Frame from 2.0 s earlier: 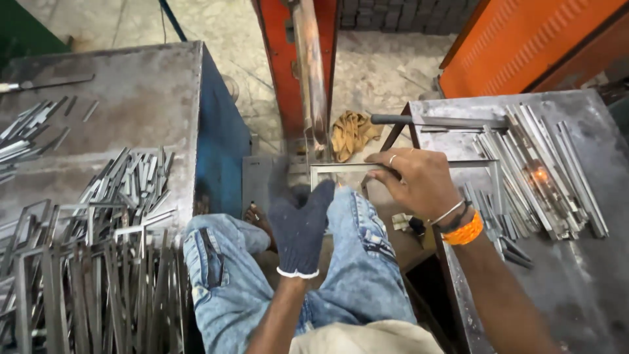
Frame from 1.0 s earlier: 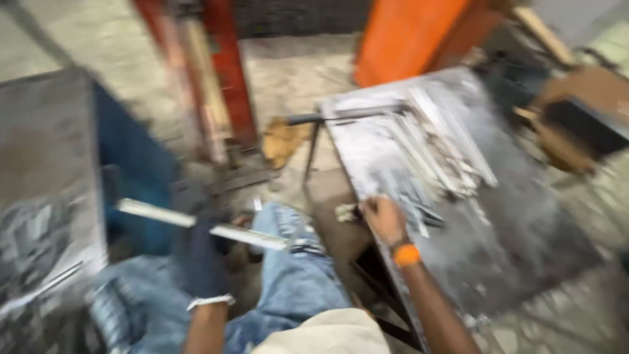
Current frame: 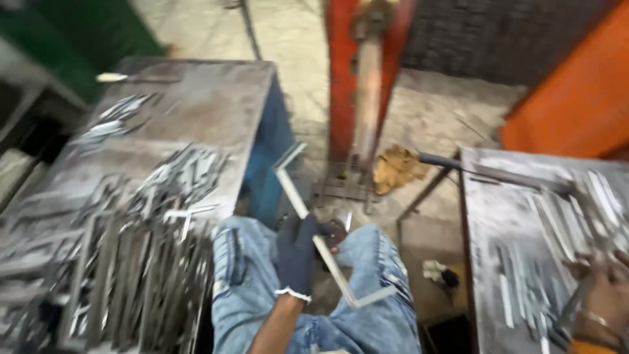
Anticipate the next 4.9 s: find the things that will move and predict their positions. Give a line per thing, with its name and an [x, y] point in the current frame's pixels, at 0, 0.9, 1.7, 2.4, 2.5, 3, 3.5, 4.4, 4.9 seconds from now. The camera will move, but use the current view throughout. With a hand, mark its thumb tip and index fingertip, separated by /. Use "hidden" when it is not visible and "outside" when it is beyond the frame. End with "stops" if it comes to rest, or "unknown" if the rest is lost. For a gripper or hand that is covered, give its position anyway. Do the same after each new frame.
rectangular metal frame: [314, 236] [319, 259] [334, 254] [450, 207] [452, 199] [449, 203] [448, 203] [455, 202] [335, 251]
long metal strip: [588, 236] [367, 256] [368, 254] hidden hidden hidden hidden hidden hidden
left hand: [305, 215]/[315, 221] [319, 239]/[310, 208] [323, 236]/[317, 207] [378, 233]/[374, 217] [356, 199]/[346, 186] [364, 181]/[359, 166] [365, 179]/[360, 169] [368, 180]/[363, 170] [357, 222]/[359, 210]
right hand: [595, 256]/[608, 251] [361, 225]/[370, 196] [362, 222]/[371, 191] [404, 178]/[400, 157] [407, 176]/[400, 158] [401, 182]/[391, 164] [400, 182]/[395, 165] [410, 180]/[400, 164] [324, 221]/[312, 203]

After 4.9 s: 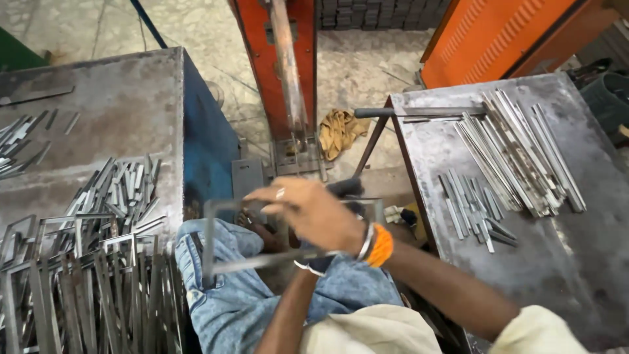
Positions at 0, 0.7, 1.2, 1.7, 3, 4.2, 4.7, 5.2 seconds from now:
rectangular metal frame: [293, 234] [237, 240] [220, 207] [220, 199] [45, 298] [39, 321] hidden hidden
left hand: [309, 200]/[309, 187] [220, 189]/[256, 211] [205, 145]/[236, 176] [214, 138]/[239, 169] [80, 285]/[75, 283] [83, 269]/[82, 264] [361, 192]/[351, 172] [389, 192]/[381, 176]
right hand: [269, 208]/[253, 193] [321, 203]/[332, 175] [304, 164]/[306, 148] [302, 162]/[304, 144] [251, 243]/[257, 243] [261, 239]/[263, 237] [397, 178]/[402, 177] [475, 176]/[479, 176]

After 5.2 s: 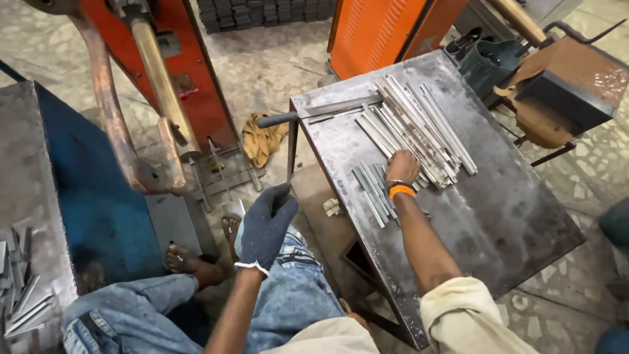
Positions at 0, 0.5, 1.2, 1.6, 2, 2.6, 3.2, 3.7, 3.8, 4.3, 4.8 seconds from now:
metal angle bar frame: [388, 149] [273, 185] [201, 241] [163, 257] [118, 263] [109, 264] [78, 254] [75, 252] [78, 250] [71, 244] [97, 247]
short metal strip: hidden hidden [370, 171] [274, 199] [222, 203] [221, 202] [203, 195] [200, 192] [199, 191] [196, 189] [209, 192]
left hand: [294, 203]/[286, 188] [278, 182]/[288, 177] [213, 218]/[210, 208] [194, 225]/[191, 215] [159, 229]/[160, 214] [150, 232]/[149, 221] [125, 223]/[124, 213] [128, 224]/[129, 208] [130, 222]/[129, 207] [129, 212]/[125, 200] [141, 214]/[140, 206]
right hand: [392, 159]/[396, 158] [300, 222]/[301, 215] [353, 165]/[357, 166] [267, 197]/[271, 182] [218, 210]/[217, 185] [218, 209]/[217, 186] [201, 202]/[201, 179] [195, 196]/[196, 177] [194, 195]/[195, 176] [190, 192]/[190, 173] [206, 199]/[222, 150]

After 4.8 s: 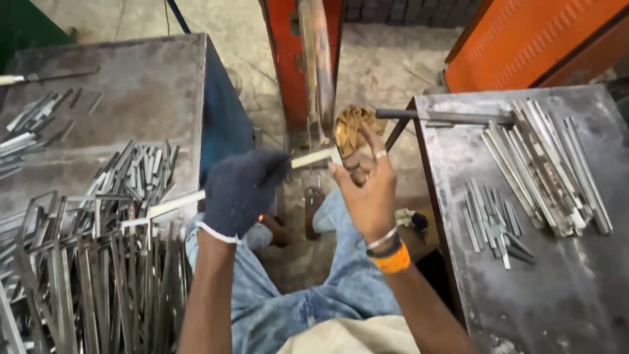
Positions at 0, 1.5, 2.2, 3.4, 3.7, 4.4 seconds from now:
metal angle bar frame: [241, 182] [487, 218] [473, 212] [409, 152] stops
left hand: [284, 165]/[284, 158] [349, 222]/[347, 214] [384, 220]/[382, 213] [313, 167]/[304, 143] [316, 166]/[307, 143] [316, 167]/[308, 147]
right hand: [334, 169]/[363, 128] [454, 187]/[463, 186] [444, 189]/[457, 188] [350, 155]/[339, 129] [348, 155]/[337, 132] [347, 158]/[343, 143]

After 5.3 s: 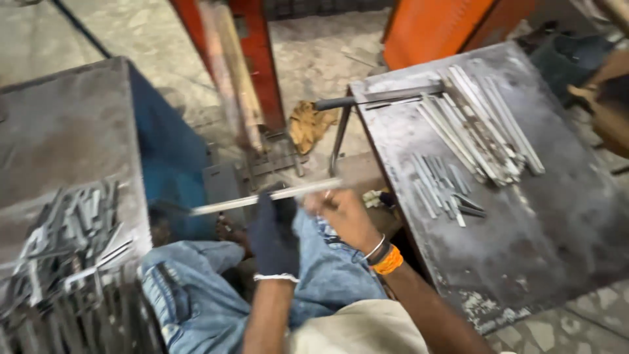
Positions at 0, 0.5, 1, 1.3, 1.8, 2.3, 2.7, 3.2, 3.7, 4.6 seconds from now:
metal angle bar frame: [265, 198] [224, 214] [220, 213] [216, 214] [221, 233] [249, 248] [254, 248] [281, 228] [339, 137] [348, 144]
long metal strip: hidden [448, 133] [450, 133] [468, 126] [380, 191] [293, 225] [292, 230] [301, 211] hidden hidden
left hand: [264, 199]/[274, 191] [229, 212]/[223, 200] [224, 213]/[222, 196] [220, 214]/[224, 204] [223, 234]/[197, 203] [244, 248]/[223, 217] [246, 250]/[226, 217] [268, 239]/[241, 208] [254, 163]/[219, 158] [267, 159]/[256, 141]
right hand: [317, 204]/[312, 204] [441, 152]/[450, 146] [444, 142]/[452, 142] [457, 136]/[464, 134] [371, 167]/[375, 139] [281, 209]/[279, 175] [280, 214]/[277, 179] [288, 199]/[284, 166] [295, 137]/[289, 121] [296, 141]/[285, 131]

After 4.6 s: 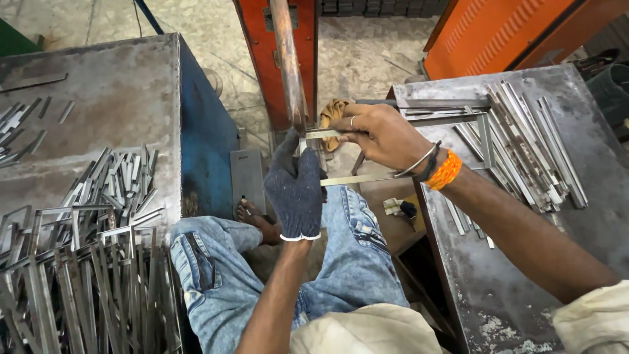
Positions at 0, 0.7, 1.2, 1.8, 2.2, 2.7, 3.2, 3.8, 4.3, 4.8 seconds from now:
metal angle bar frame: [395, 149] [390, 168] [255, 229] [232, 213] [218, 208] [213, 197] [228, 206] [198, 210] [20, 301] hidden
left hand: [309, 153]/[299, 133] [302, 167]/[313, 174] [309, 177]/[314, 175] [211, 162]/[249, 191] [211, 149]/[241, 184] [212, 134]/[238, 168] [231, 157]/[248, 179] [169, 213]/[157, 218] [23, 300]/[8, 296] [323, 213]/[319, 200]
right hand: [342, 139]/[332, 127] [342, 152]/[329, 136] [292, 178]/[288, 154] [312, 182]/[317, 152] [310, 173]/[314, 148] [306, 158]/[307, 138] [313, 168]/[330, 136] [274, 215]/[278, 206] [263, 231]/[266, 222] [395, 199]/[401, 200]

